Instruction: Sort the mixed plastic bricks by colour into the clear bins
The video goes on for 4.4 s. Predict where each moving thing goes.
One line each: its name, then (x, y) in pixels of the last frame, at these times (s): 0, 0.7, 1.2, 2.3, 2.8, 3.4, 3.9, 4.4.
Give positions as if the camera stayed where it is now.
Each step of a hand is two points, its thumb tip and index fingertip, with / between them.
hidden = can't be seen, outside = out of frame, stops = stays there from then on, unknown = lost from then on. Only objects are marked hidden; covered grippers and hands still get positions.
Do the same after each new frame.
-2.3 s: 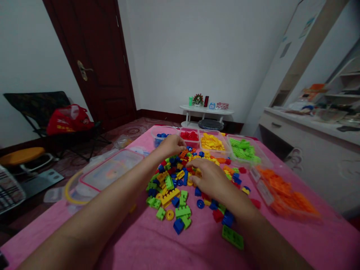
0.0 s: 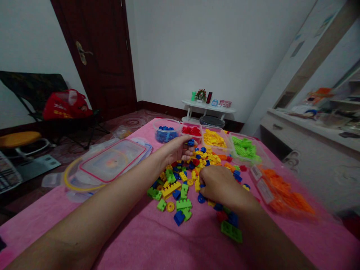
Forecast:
handful of blue bricks: (191, 143) (181, 141) (178, 140) (178, 137) (180, 143) (188, 148) stops
green rectangular brick: (183, 204) (183, 204) (188, 202) (255, 133) hidden hidden hidden hidden
left hand: (192, 138)/(197, 145) (187, 134)/(186, 136) (184, 132)/(184, 133) (183, 131)/(182, 131) (186, 136)/(185, 136) (194, 143)/(193, 140) (193, 137)/(194, 144) (196, 138)/(197, 144)
right hand: (207, 186)/(205, 184) (189, 182)/(187, 180) (190, 202)/(183, 189) (254, 137)/(254, 136) (237, 163)/(232, 161) (235, 170)/(233, 167) (233, 179)/(230, 178) (224, 174)/(221, 168)

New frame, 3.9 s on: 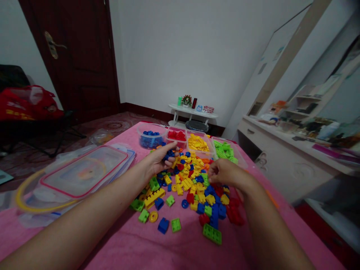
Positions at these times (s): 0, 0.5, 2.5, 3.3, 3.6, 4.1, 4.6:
handful of blue bricks: (170, 154) (171, 156) (182, 159) hidden hidden hidden hidden
left hand: (177, 143)/(178, 149) (179, 144)/(180, 149) (185, 150)/(187, 154) (155, 107)/(157, 112) (162, 102)/(168, 105) (141, 92)/(149, 87) (140, 96)/(144, 90)
right hand: (213, 182)/(211, 180) (206, 177)/(203, 172) (197, 151)/(195, 148) (139, 205)/(140, 181) (105, 214)/(105, 197) (155, 182)/(154, 171) unknown

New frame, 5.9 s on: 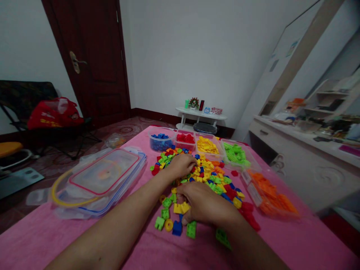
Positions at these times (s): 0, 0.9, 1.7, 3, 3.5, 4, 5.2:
handful of yellow bricks: hidden hidden hidden (208, 161) (218, 137) hidden hidden
left hand: (193, 165)/(196, 166) (201, 161)/(201, 159) (197, 155)/(195, 160) (204, 149)/(209, 148) (186, 143)/(189, 145) (195, 165)/(201, 164) (201, 161)/(203, 159)
right hand: (184, 224)/(182, 204) (207, 161)/(204, 157) (208, 181)/(204, 173) (211, 156)/(206, 157) (222, 127)/(219, 130) (204, 173)/(198, 165) (234, 219)/(220, 201)

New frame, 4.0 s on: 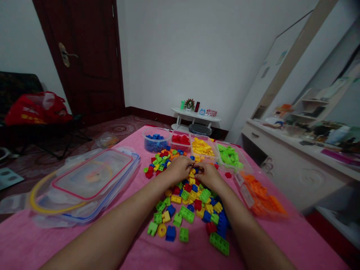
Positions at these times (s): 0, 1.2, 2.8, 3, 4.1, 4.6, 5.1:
left hand: (190, 167)/(196, 166) (196, 163)/(198, 161) unknown
right hand: (198, 175)/(193, 167) (227, 221)/(214, 204) (223, 149)/(221, 146) (219, 157)/(218, 155) (214, 161)/(211, 162) (210, 163)/(206, 165) (209, 163)/(206, 165)

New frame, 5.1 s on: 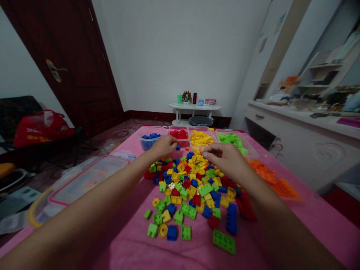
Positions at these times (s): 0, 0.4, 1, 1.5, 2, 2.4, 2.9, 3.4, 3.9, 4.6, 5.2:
clear bin of blue bricks: (150, 140) (150, 140) (150, 140) (150, 140) (150, 140) (150, 140) (150, 140) (150, 140) (150, 140) (155, 143) (154, 149)
clear bin of red bricks: (179, 135) (179, 135) (179, 135) (179, 135) (179, 135) (179, 135) (179, 135) (180, 135) (179, 142) stops
left hand: (176, 147)/(178, 148) (170, 145)/(173, 147) (175, 147)/(174, 150) (181, 148)/(180, 148) (188, 152)/(188, 154) (187, 147)/(185, 150) (180, 158)/(180, 160) (176, 142)/(180, 136) (176, 147)/(182, 147) (159, 144)/(155, 146) (156, 151)/(152, 155)
right hand: (205, 154)/(202, 157) (204, 155)/(201, 157) (202, 158)/(199, 162) (201, 158)/(198, 163) (200, 159)/(197, 162) (199, 159)/(196, 163) (200, 158)/(197, 162) (204, 154)/(202, 157) (204, 155)/(201, 158) stops

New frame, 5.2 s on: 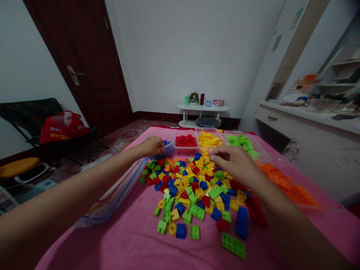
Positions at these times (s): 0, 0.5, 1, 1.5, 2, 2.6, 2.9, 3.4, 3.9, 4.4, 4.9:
clear bin of blue bricks: (164, 149) (156, 148) stops
handful of blue bricks: hidden hidden hidden hidden hidden hidden (204, 171) (199, 168) (176, 152) (158, 139) hidden
left hand: (165, 151)/(161, 154) (186, 153)/(188, 147) (189, 172)/(192, 173) (192, 178)/(200, 177) (202, 180)/(205, 181) (200, 186)/(203, 184) (209, 165)/(205, 176) (199, 155)/(207, 163) unknown
right hand: (212, 157)/(209, 160) (226, 150)/(223, 152) (225, 184)/(216, 179) (223, 176)/(222, 179) (226, 183)/(221, 182) (238, 195)/(233, 189) (228, 182)/(218, 178) (222, 180)/(221, 181) (203, 158)/(202, 156) (210, 157)/(208, 157) (201, 179)/(202, 176)

